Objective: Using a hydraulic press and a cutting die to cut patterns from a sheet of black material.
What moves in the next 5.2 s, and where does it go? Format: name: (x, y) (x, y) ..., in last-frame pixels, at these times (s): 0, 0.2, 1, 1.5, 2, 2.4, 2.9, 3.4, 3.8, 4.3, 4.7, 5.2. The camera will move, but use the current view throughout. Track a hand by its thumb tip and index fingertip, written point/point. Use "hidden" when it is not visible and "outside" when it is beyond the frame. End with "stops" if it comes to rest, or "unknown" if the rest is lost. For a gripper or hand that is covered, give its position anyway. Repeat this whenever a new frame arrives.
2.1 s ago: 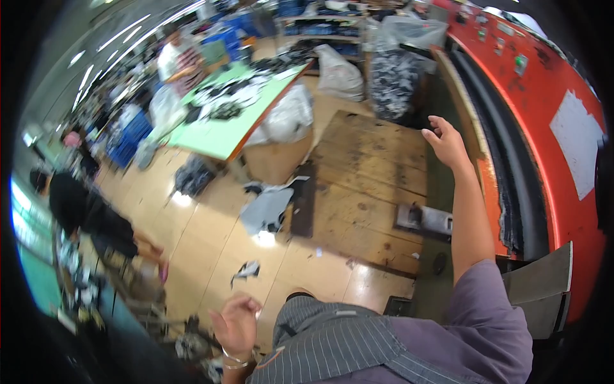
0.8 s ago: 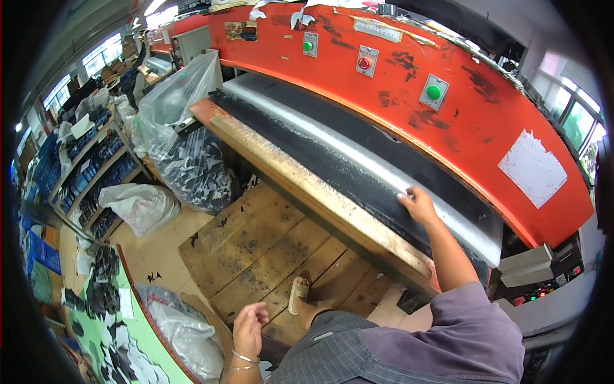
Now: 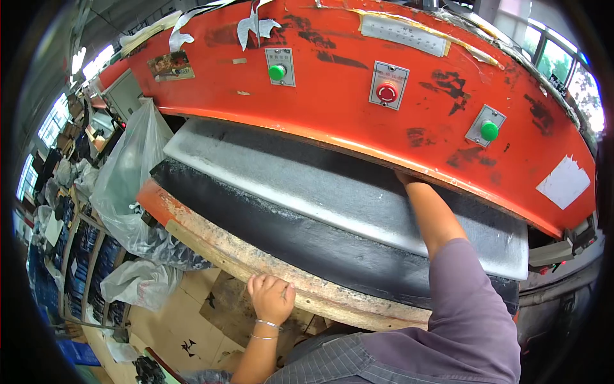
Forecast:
black leather sheet with white edge: hidden hidden (350, 180) (359, 176) (351, 172) (352, 186) (347, 195) (354, 193) (352, 199) stops
metal cutting die: hidden hidden hidden hidden (549, 81) (549, 81) (549, 81) (549, 81) (562, 99) (574, 112) (384, 233) (267, 267)
left hand: (291, 285)/(286, 288) (295, 285)/(288, 287) (231, 130)/(235, 139) (250, 133)/(239, 127) (239, 132)/(228, 130) (236, 153)/(228, 153) (211, 164)/(202, 167) (318, 272)/(332, 242) (336, 300)/(342, 283) (312, 316)/(312, 302) (294, 267)/(296, 264) (237, 195)/(239, 185)
right hand: (387, 156)/(388, 144) (379, 154)/(380, 143) (371, 266)/(368, 255) (373, 257)/(377, 247) (451, 204)/(445, 216) (464, 205)/(461, 208) (480, 208)/(482, 214) (565, 117)/(568, 111) (559, 105)/(569, 106) (574, 138)/(574, 139) (397, 257)/(411, 253) (275, 280)/(281, 262)

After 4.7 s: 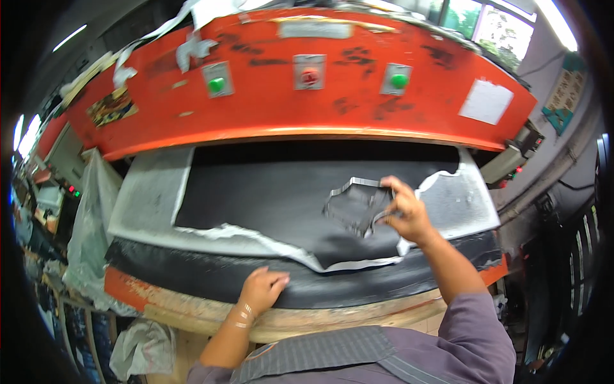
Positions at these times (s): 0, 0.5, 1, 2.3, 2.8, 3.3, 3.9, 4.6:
metal cutting die: (357, 206) (260, 294) (255, 284) (204, 206) (205, 208) (199, 207) (195, 203) hidden
left hand: (286, 281)/(287, 278) (199, 237)/(198, 226) (240, 274)/(242, 254) (190, 230)/(186, 220) (189, 229)/(186, 220) (186, 209)/(188, 198) (174, 212)/(173, 196) (212, 104)/(206, 113)
right hand: (379, 222)/(390, 212) (274, 302)/(270, 283) (235, 305)/(254, 277) (205, 237)/(220, 197) (217, 233)/(218, 202) (212, 233)/(214, 202) (208, 232)/(217, 197) (399, 64)/(423, 63)

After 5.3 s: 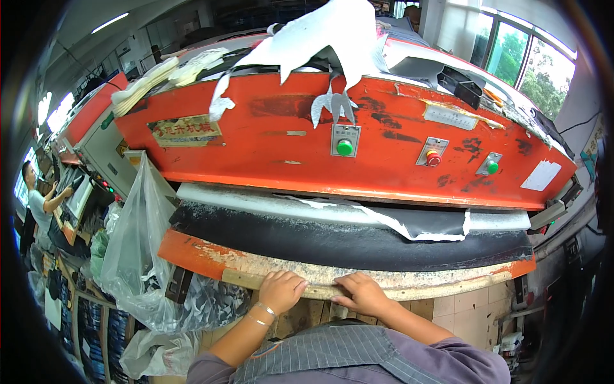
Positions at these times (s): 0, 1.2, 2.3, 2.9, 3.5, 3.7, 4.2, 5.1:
metal cutting die: hidden (287, 240) (298, 204) (288, 200) hidden hidden hidden (282, 202)
left hand: (306, 284)/(301, 285) (278, 274)/(273, 256) (260, 242)/(254, 222) (273, 222)/(261, 198) (291, 209)/(291, 202) (364, 171)/(363, 176) (288, 299)/(282, 301) (280, 322)/(284, 316)
right hand: (335, 300)/(337, 282) (275, 227)/(273, 226) (313, 203)/(320, 203) (291, 225)/(307, 197) (390, 214)/(409, 194) (513, 172)/(522, 174) (458, 214)/(457, 206) (265, 219)/(293, 200)

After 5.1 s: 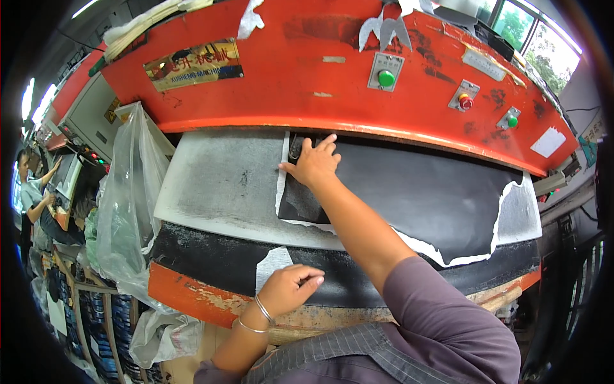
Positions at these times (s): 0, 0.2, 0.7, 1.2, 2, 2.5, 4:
metal cutting die: (301, 147) (305, 140) (300, 252) (357, 188) (351, 186) (353, 188) hidden
cut leather piece with pale backing: hidden hidden (282, 251) (279, 318) stops
left hand: (321, 281)/(322, 273) (308, 256)/(311, 251) (293, 257)/(290, 244) (285, 271)/(275, 242) (322, 208)/(321, 191) (325, 207)/(324, 190) (351, 281)/(344, 282)
right hand: (284, 166)/(312, 144) (288, 157)/(307, 144) (305, 278)/(300, 255) (374, 203)/(365, 206) (364, 218)/(363, 189) (366, 221)/(365, 190) (357, 295)/(361, 281)

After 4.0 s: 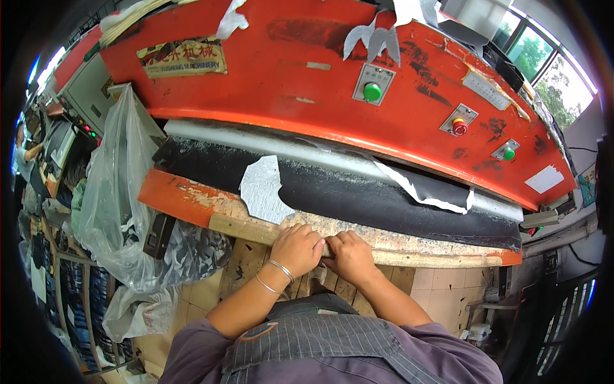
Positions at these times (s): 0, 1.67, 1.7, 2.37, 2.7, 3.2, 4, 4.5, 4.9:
metal cutting die: hidden (351, 172) (350, 171) (328, 140) (328, 142) hidden hidden hidden (336, 122)
left hand: (321, 242)/(316, 243) (294, 162)/(296, 144) (295, 157)/(297, 138) (303, 156)/(299, 132) (302, 154)/(296, 129) (387, 93)/(376, 97) (338, 218)/(328, 218) (325, 251)/(320, 254) (333, 262)/(331, 260)
right hand: (326, 260)/(332, 246) (347, 202)/(358, 184) (340, 204)/(360, 186) (330, 166)/(342, 152) (333, 167)/(350, 141) (508, 129)/(517, 144) (398, 214)/(406, 201) (328, 269)/(334, 256) (330, 144)/(347, 135)

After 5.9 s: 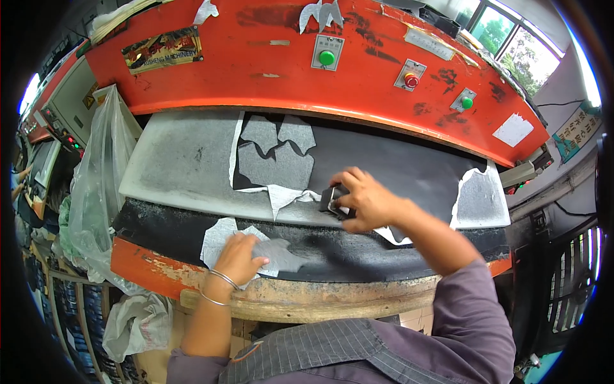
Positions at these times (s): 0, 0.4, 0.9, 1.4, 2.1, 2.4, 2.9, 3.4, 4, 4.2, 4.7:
metal cutting die: (336, 200) (333, 168) (341, 177) (332, 171) (336, 168) (337, 166) (340, 164) (350, 239) (371, 173) (368, 165) (334, 140)
black cut leather piece: hidden hidden hidden hidden hidden hidden hidden (334, 224) (299, 276) stops
left hand: (268, 263)/(261, 239) (303, 192)/(303, 172) (313, 191)/(313, 165) (305, 186)/(304, 161) (329, 217)/(318, 222) (327, 247)/(322, 250) (332, 228)/(328, 223) (342, 241)/(336, 217) (298, 174)/(298, 153) (308, 162)/(304, 136) (306, 161)/(299, 131)
right hand: (348, 222)/(343, 210) (351, 200)/(339, 183) (343, 210)/(353, 184) (337, 204)/(348, 174) (381, 211)/(384, 189) (340, 265)/(343, 249) (330, 177)/(354, 155) (348, 244)/(339, 228) (380, 198)/(387, 171) (355, 191)/(371, 177) (335, 173)/(348, 156)

